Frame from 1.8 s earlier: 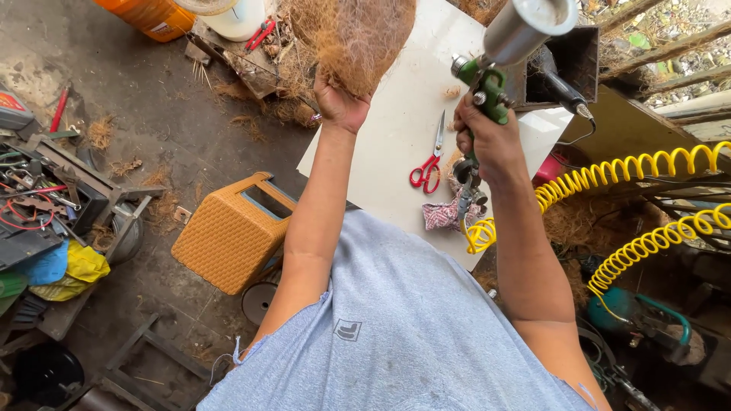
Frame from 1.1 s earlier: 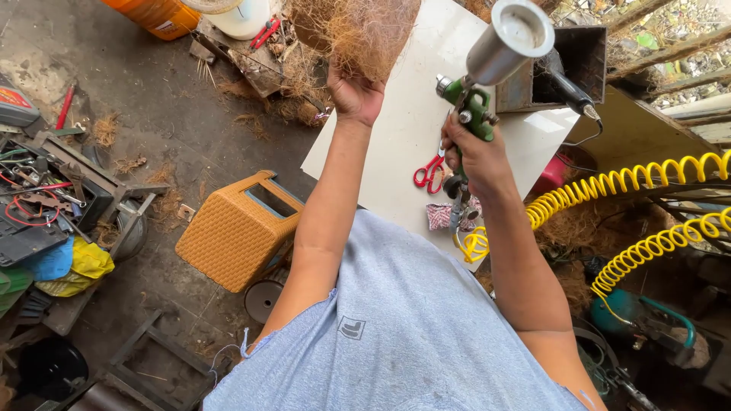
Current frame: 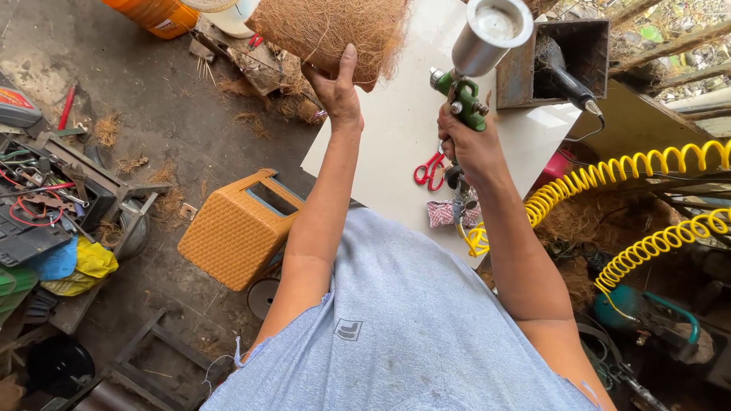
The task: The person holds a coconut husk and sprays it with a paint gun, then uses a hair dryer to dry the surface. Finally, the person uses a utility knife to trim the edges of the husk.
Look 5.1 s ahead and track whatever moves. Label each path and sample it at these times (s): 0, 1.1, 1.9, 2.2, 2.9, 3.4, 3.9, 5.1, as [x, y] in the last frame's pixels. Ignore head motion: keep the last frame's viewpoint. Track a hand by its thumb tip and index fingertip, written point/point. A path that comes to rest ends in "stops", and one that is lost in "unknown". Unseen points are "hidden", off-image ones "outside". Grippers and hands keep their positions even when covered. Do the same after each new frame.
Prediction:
brown coconut fiber pot: [331, 25] [375, 53] [377, 54] [373, 53] [360, 47] [343, 47] [400, 58] [431, 57]
green spray gun with metal cup: [466, 89] [496, 76] [478, 81] [469, 100] [452, 122] [527, 110] [547, 123] [675, 122]
left hand: [349, 49]/[313, 43] [338, 83]/[362, 78] [340, 77]/[364, 73] [338, 80]/[362, 75] [339, 73]/[356, 69] [351, 74]/[345, 75] [358, 78]/[381, 74] [383, 87]/[409, 85]
right hand: [439, 110]/[442, 119] [471, 93]/[467, 108] [449, 105]/[453, 117] [447, 121]/[451, 132] [432, 139]/[431, 142] [499, 124]/[495, 121] [518, 136]/[514, 134] [638, 131]/[645, 117]

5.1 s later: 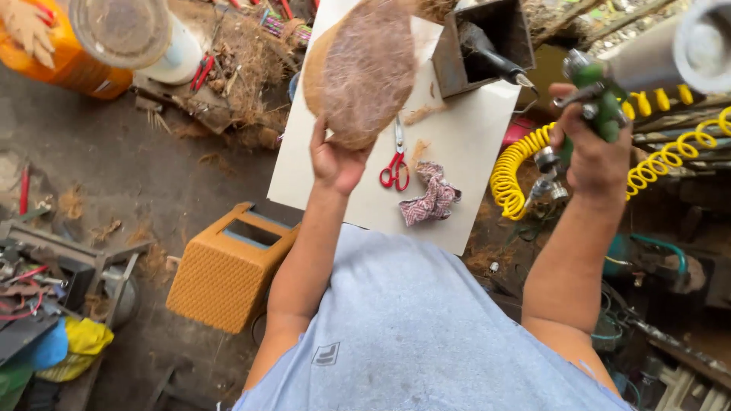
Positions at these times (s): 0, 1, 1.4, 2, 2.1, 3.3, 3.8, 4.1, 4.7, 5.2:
brown coconut fiber pot: [361, 71] [359, 52] [375, 57] [387, 61] [375, 63] [339, 57] [320, 50] [319, 54] [317, 36] [311, 39]
green spray gun with metal cup: [596, 87] [500, 124] [528, 95] [547, 76] [548, 80] [650, 21] [469, 95] [451, 116] [582, 22] [481, 79]
left hand: [322, 112]/[349, 101] [328, 88]/[350, 75] [334, 95]/[357, 92] [338, 113]/[357, 98] [336, 112]/[347, 94] [343, 98]/[308, 83] [344, 72]/[304, 67] [342, 72]/[301, 69] [324, 83]/[317, 79] [328, 83]/[304, 73]
right hand: [565, 103]/[569, 88] [474, 140]/[476, 151] [498, 104]/[495, 122] [515, 93]/[516, 108] [520, 95]/[516, 104] [596, 42]/[594, 38] [448, 121]/[461, 124] [434, 136]/[449, 143] [542, 39]/[537, 41] [456, 112]/[468, 111]

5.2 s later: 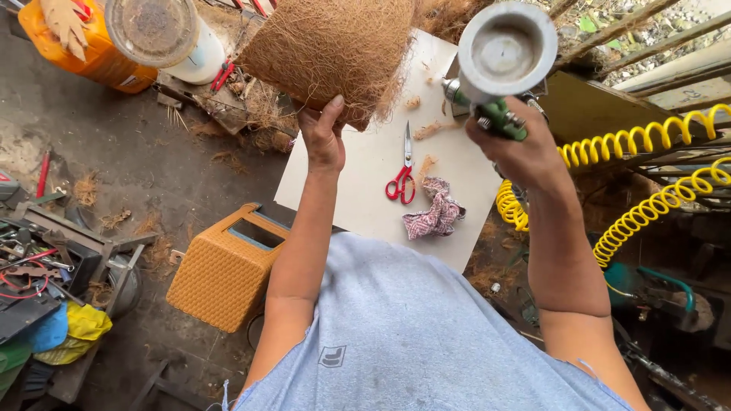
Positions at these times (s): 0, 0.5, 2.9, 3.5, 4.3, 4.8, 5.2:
brown coconut fiber pot: [331, 51] [329, 58] [427, 145] [408, 141] [341, 145] [307, 113] [319, 115]
green spray gun with metal cup: [491, 103] [515, 71] hidden hidden hidden hidden hidden
black hair dryer: hidden hidden hidden hidden [506, 58] [445, 152] [377, 184]
left hand: [344, 94]/[322, 83] [308, 96]/[319, 87] [385, 181]/[400, 176] [371, 179]/[382, 177] [319, 179]/[329, 168] [281, 134]/[293, 138] [286, 128]/[300, 133]
right hand: [464, 133]/[476, 132] [485, 89]/[484, 95] unknown

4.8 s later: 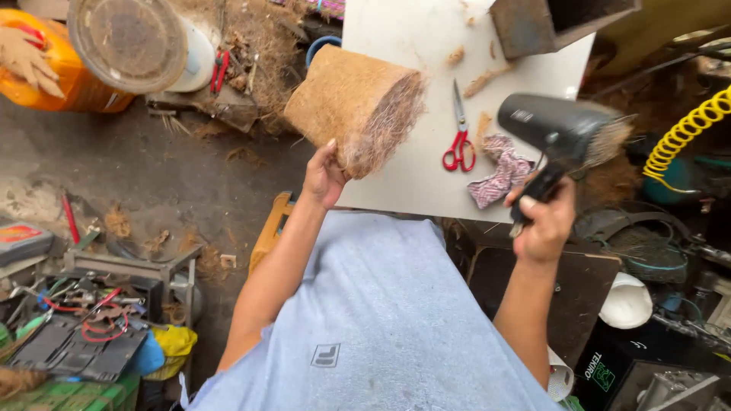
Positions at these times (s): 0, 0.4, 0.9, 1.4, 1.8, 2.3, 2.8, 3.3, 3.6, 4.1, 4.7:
brown coconut fiber pot: [355, 108] [369, 108] [381, 105] [366, 105] [326, 136] [303, 171] [320, 169] [329, 169] [325, 174] stops
black hair dryer: [562, 135] [472, 182] [439, 193] [429, 201] [380, 217] [355, 250] [382, 242] [374, 244] [353, 251] [364, 252] [369, 252]
left hand: [334, 142]/[346, 141] [337, 133]/[353, 135] [344, 126]/[361, 127] [330, 122]/[345, 122] [300, 158]/[317, 158] [279, 184]/[295, 187] [289, 183]/[305, 187] [296, 183]/[314, 186] [296, 188]/[314, 191] stops
right hand: [528, 200]/[544, 178] [468, 224]/[461, 204] [428, 230]/[429, 205] [409, 233]/[415, 208] [375, 255]/[379, 233] [353, 286]/[353, 268] [374, 278]/[375, 261] [369, 280]/[370, 258] [353, 289]/[356, 264] [361, 289]/[363, 265] [365, 289]/[369, 264]

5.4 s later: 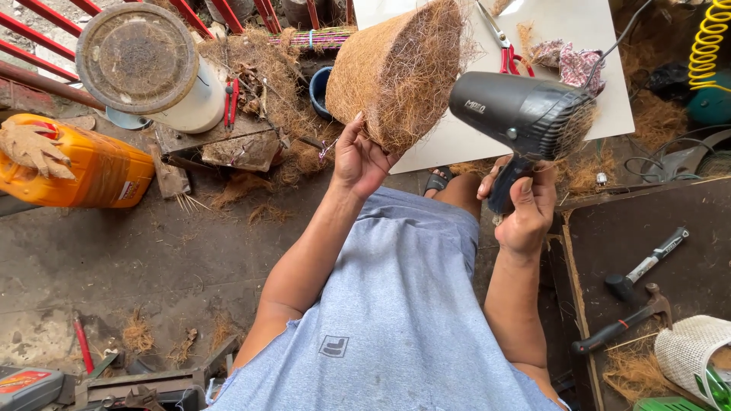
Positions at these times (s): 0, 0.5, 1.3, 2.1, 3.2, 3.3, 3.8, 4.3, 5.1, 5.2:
brown coconut fiber pot: [394, 73] [401, 86] [399, 79] [392, 78] [397, 84] [395, 80] [376, 68] [382, 73] [388, 78] [386, 79]
black hair dryer: [523, 116] [523, 95] [471, 132] [523, 121] [544, 63] [558, 63] [480, 121] [515, 61] [537, 45] [522, 53]
left hand: [359, 114]/[381, 112] [368, 122]/[390, 119] [365, 117]/[386, 117] [354, 117]/[379, 111] [351, 125]/[376, 122] [349, 122]/[373, 118] [341, 108]/[366, 101] [345, 116]/[370, 109] stops
right hand: [528, 178]/[514, 162] [530, 161]/[513, 145] [498, 184]/[483, 161] [532, 177]/[516, 163] [546, 137]/[526, 121] [554, 138]/[532, 123] [502, 175]/[486, 156] [527, 133]/[506, 119] [546, 118]/[515, 108] [534, 125]/[506, 114]

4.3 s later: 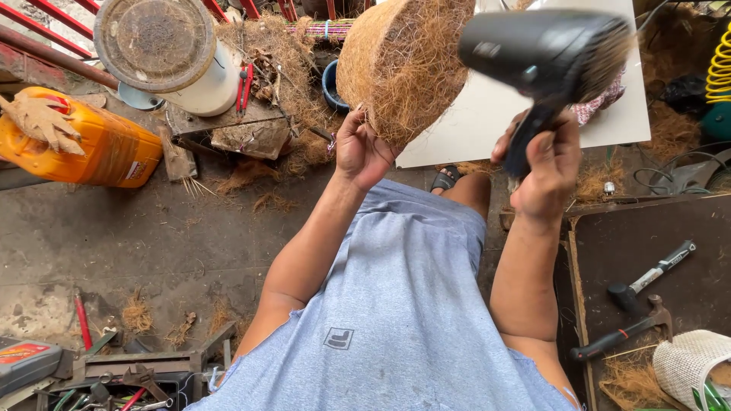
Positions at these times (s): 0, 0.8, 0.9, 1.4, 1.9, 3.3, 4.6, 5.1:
brown coconut fiber pot: [404, 64] [409, 69] [407, 70] [405, 68] [402, 68] [381, 64] [395, 68] [402, 69]
black hair dryer: [544, 57] [567, 43] [551, 50] [498, 82] [492, 91] [479, 131] [526, 93] [559, 83]
left hand: [363, 105]/[389, 100] [368, 107]/[392, 102] [369, 107]/[392, 103] [369, 111]/[387, 110] [371, 106]/[390, 108] [374, 104]/[365, 100] [358, 111]/[378, 96] [363, 110]/[383, 100]
right hand: [550, 132]/[528, 117] [570, 118]/[538, 106] [558, 124]/[529, 112] [523, 146]/[505, 127] [514, 156]/[500, 138] [511, 182]/[499, 163] [531, 162]/[520, 140] [550, 154]/[539, 139]

